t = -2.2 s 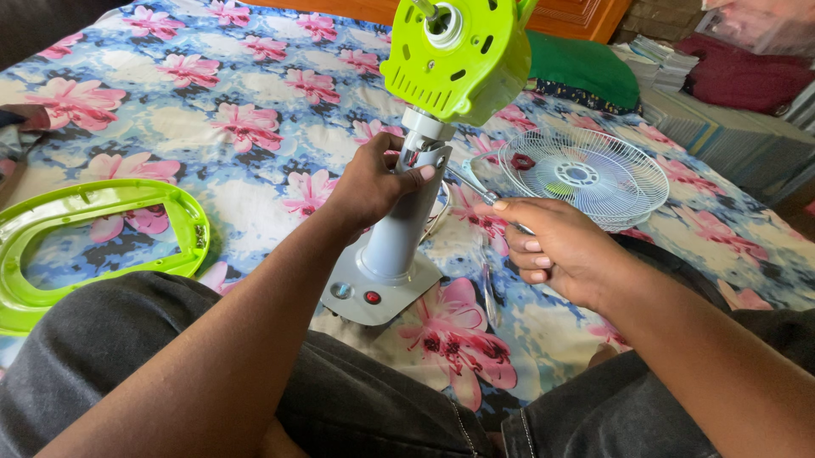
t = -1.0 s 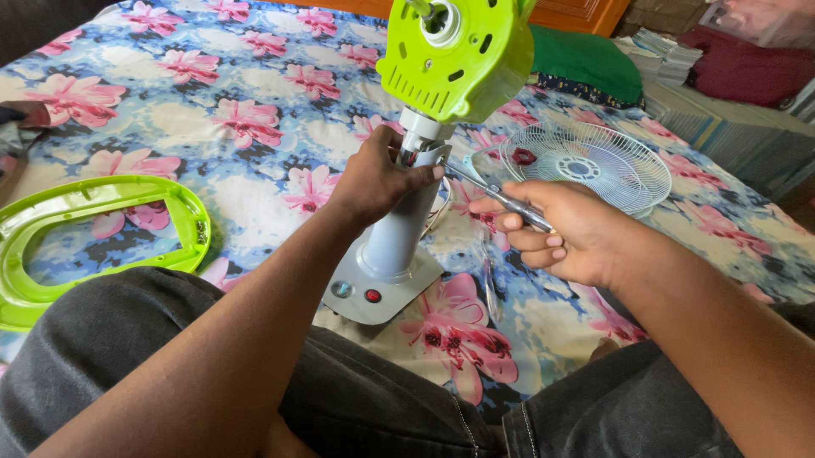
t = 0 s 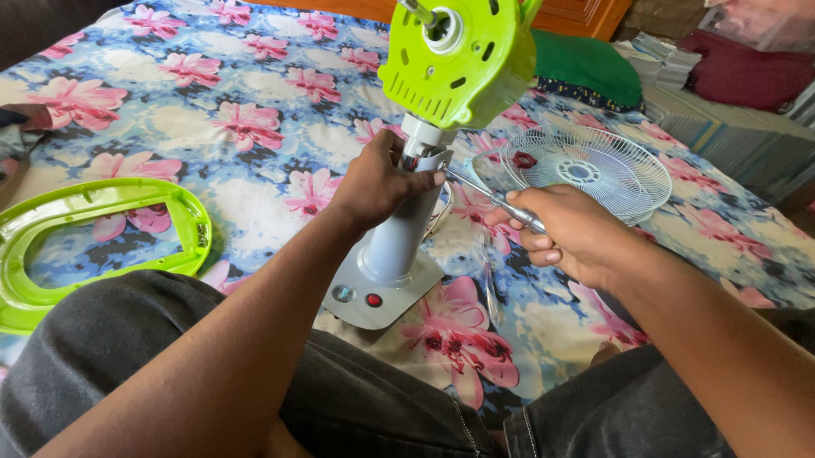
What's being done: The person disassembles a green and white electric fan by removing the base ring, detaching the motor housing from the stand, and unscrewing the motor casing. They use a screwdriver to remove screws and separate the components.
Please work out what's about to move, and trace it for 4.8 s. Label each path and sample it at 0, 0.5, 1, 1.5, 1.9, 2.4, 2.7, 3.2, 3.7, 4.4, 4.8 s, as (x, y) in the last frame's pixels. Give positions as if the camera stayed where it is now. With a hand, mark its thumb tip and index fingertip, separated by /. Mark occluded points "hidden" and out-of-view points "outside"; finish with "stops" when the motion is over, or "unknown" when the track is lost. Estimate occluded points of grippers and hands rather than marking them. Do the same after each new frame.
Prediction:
green fan motor housing: (458, 57) (472, 57) (470, 57) (469, 57) (469, 62) (479, 65) (493, 71) (515, 83) (516, 84) (532, 86) (519, 84)
silver pivot bolt: hidden hidden hidden hidden (450, 176) (450, 176) (466, 185) (473, 197) stops
left hand: (443, 179)/(404, 155) (447, 186)/(408, 157) (446, 186)/(408, 158) (449, 186)/(409, 157) (449, 187)/(410, 159) (452, 192)/(416, 160) (459, 201)/(420, 162) (467, 212)/(427, 167) stops
right hand: (514, 194)/(500, 217) (508, 203)/(504, 222) (507, 210)/(506, 225) (506, 213)/(510, 216) (506, 215)/(510, 218) (504, 226)/(508, 223) (481, 182)/(481, 192) (478, 188)/(479, 191) (481, 184)/(479, 192) stops

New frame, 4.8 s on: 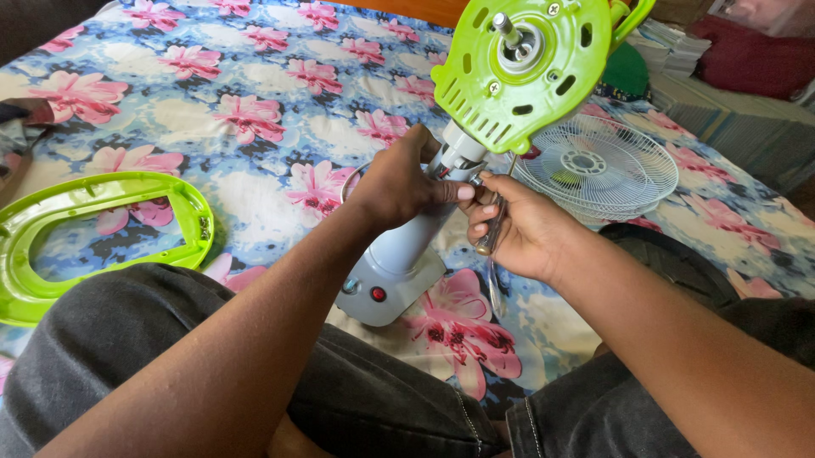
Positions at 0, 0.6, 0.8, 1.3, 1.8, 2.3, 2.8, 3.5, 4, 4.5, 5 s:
green fan motor housing: (525, 69) (522, 68) (522, 68) (521, 63) (515, 63) (519, 63) (520, 65) (522, 65) (470, 50) (484, 49) (485, 49)
clear-handled screwdriver: (500, 201) (487, 207) (492, 204) (488, 207) (496, 205) (491, 206) (497, 206) (494, 207) (505, 229) (498, 306) (512, 261)
silver pivot bolt: (478, 181) (475, 182) (474, 180) (473, 178) (474, 179) (478, 182) (478, 178) (476, 181) (478, 190) (459, 300) (459, 308)
left hand: (470, 199)/(433, 154) (468, 196)/(429, 154) (468, 196)/(428, 153) (467, 194)/(429, 152) (461, 193)/(426, 155) (464, 194)/(432, 155) (464, 199)/(433, 157) (466, 196)/(432, 155) (441, 169)/(411, 149) (446, 175)/(414, 144) (448, 173)/(419, 130)
right hand: (482, 173)/(481, 187) (479, 180)/(473, 194) (475, 176)/(476, 190) (479, 176)/(469, 194) (480, 185)/(475, 193) (481, 173)/(471, 193) (478, 182)/(476, 192) (479, 177)/(480, 195) (485, 196)/(479, 208) (470, 312)/(470, 309) (480, 261)/(477, 257)

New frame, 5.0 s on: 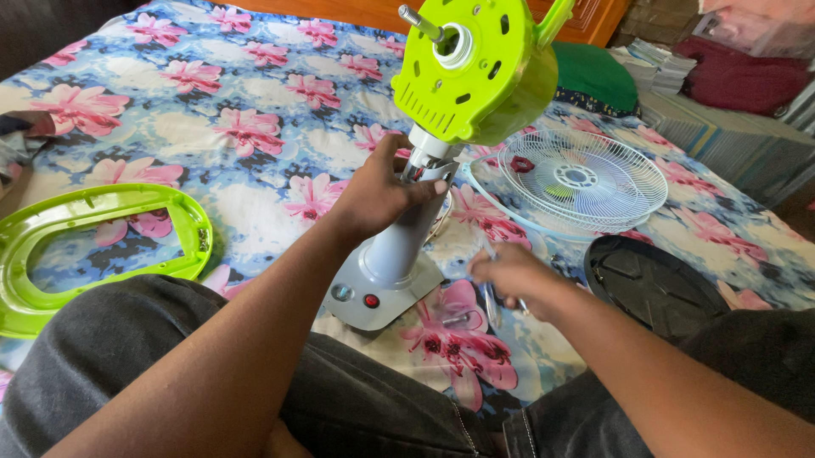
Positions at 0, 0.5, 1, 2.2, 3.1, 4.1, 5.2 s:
green fan motor housing: (476, 70) (508, 91) (573, 116) (736, 97) (745, 99) (745, 114) (679, 140)
grey fan stand: (395, 248) (402, 262) (404, 279) (411, 279) (466, 251) (450, 254) (99, 164)
clear-handled screwdriver: (506, 274) (632, 120) (688, 108) hidden (764, 162) (752, 184) (684, 217)
left hand: (442, 188)/(414, 146) (475, 187)/(452, 151) (511, 223)/(488, 177) (497, 219)/(479, 167) (574, 0)/(535, 34) (470, 218)/(440, 181) (20, 165)/(54, 162)
right hand: (475, 273)/(472, 269) (636, 94)/(619, 109) (680, 85)/(644, 107) outside/(782, 101) (801, 102)/(747, 102) (801, 130)/(759, 136) (725, 152)/(698, 158)

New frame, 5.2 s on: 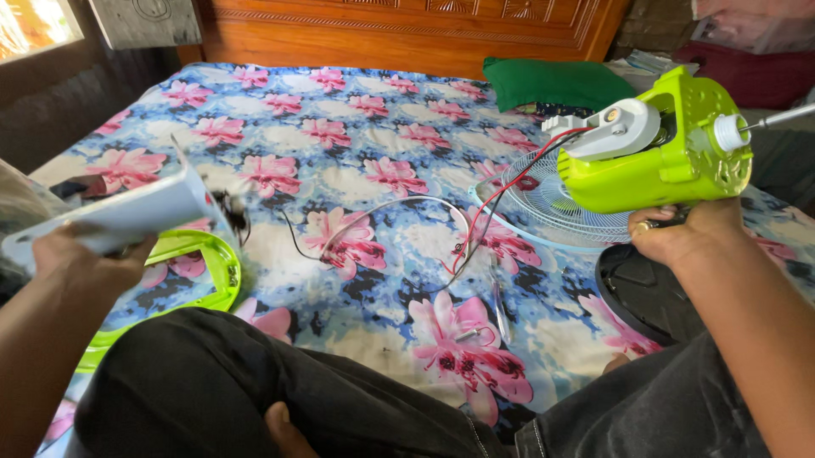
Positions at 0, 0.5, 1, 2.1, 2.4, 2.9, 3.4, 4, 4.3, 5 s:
green fan motor housing: (660, 146) (638, 151) (628, 157) (599, 163) (579, 174) (549, 184) (528, 197) (571, 183) (549, 201) (486, 238)
grey fan stand: (134, 214) (182, 178) (171, 201) stops
clear-handled screwdriver: (675, 219) (665, 218) (653, 223) (625, 228) (608, 236) (580, 244) (599, 235) (623, 224) (627, 230) (549, 260)
short white cable: (405, 198) (405, 198) (405, 198) (145, 132) (113, 205) (127, 267) stops
left hand: (70, 220)/(97, 215) (136, 154)/(148, 162) (315, 184)/(311, 181) (96, 118)/(112, 126) (105, 185)/(121, 191) (419, 203)/(438, 238) (438, 225)/(456, 272) (367, 237)/(352, 245) (301, 236)/(296, 224) (442, 260)/(430, 241)
right hand: (706, 154)/(680, 161) (683, 157)/(663, 164) (674, 163)/(650, 172) (648, 154)/(622, 167) (620, 162)/(592, 170) (607, 164)/(567, 160) (579, 151)/(533, 146) (638, 169)/(609, 167) (615, 186)/(606, 197) (541, 216)/(539, 230)

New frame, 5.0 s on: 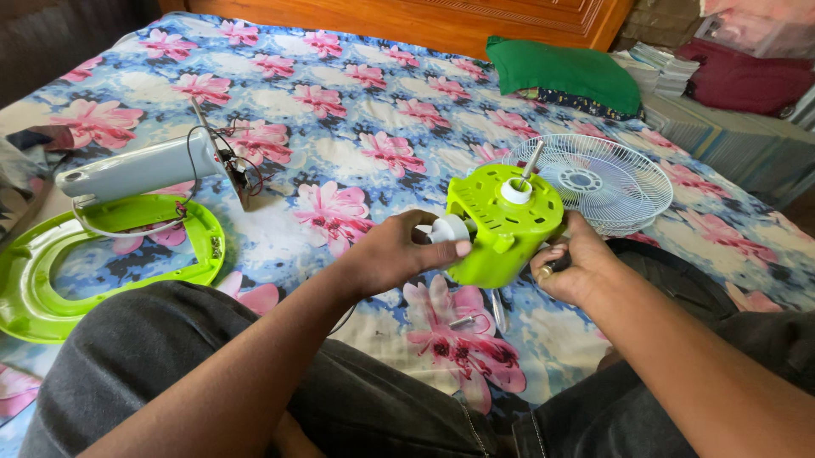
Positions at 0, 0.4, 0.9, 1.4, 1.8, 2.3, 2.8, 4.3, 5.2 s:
green fan motor housing: (502, 225) (486, 225) (472, 237) (475, 224) (467, 231) (423, 261) (416, 264) stops
clear-handled screwdriver: (560, 252) (565, 220) (563, 206) (563, 226) (544, 237) (487, 242) (436, 271) (429, 268) (431, 265)
left hand: (464, 247)/(445, 226) (433, 191)/(447, 218) (428, 193)/(421, 212) (458, 235)/(436, 203) (458, 254)/(424, 192) (399, 236)/(392, 263) (396, 258)/(384, 260) (379, 239)/(369, 262) (381, 237)/(366, 260)
right hand: (555, 206)/(553, 220) (542, 189)/(530, 198) (527, 184)/(531, 192) (538, 188)/(542, 203) (537, 194)/(526, 210) (486, 229)/(473, 221) (439, 273)/(436, 274) (420, 266)/(429, 279) (423, 265)/(408, 252)

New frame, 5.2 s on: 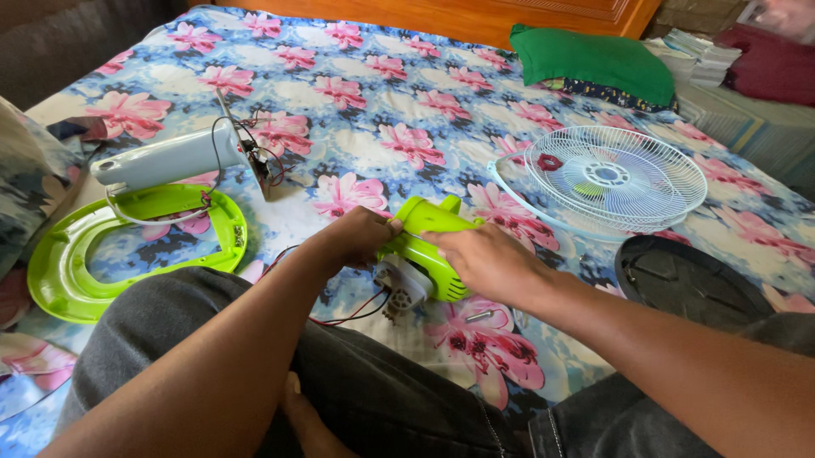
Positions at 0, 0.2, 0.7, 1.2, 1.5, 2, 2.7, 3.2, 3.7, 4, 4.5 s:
left hand: (402, 223)/(387, 245) (402, 215)/(389, 226) (406, 226)/(413, 218) (404, 230)/(410, 220) (407, 230)/(413, 222) (406, 230)/(411, 220) (409, 232)/(413, 224) (414, 237)/(416, 228) (407, 234)/(410, 226) stops
right hand: (444, 250)/(429, 237) (457, 222)/(448, 228) (467, 237)/(460, 258) (455, 243)/(443, 264) (459, 251)/(464, 261) (456, 243)/(456, 242) (456, 239)/(453, 235) (460, 252)/(455, 237) (479, 243)/(465, 262) (474, 254)/(472, 262) (465, 264)/(473, 276)

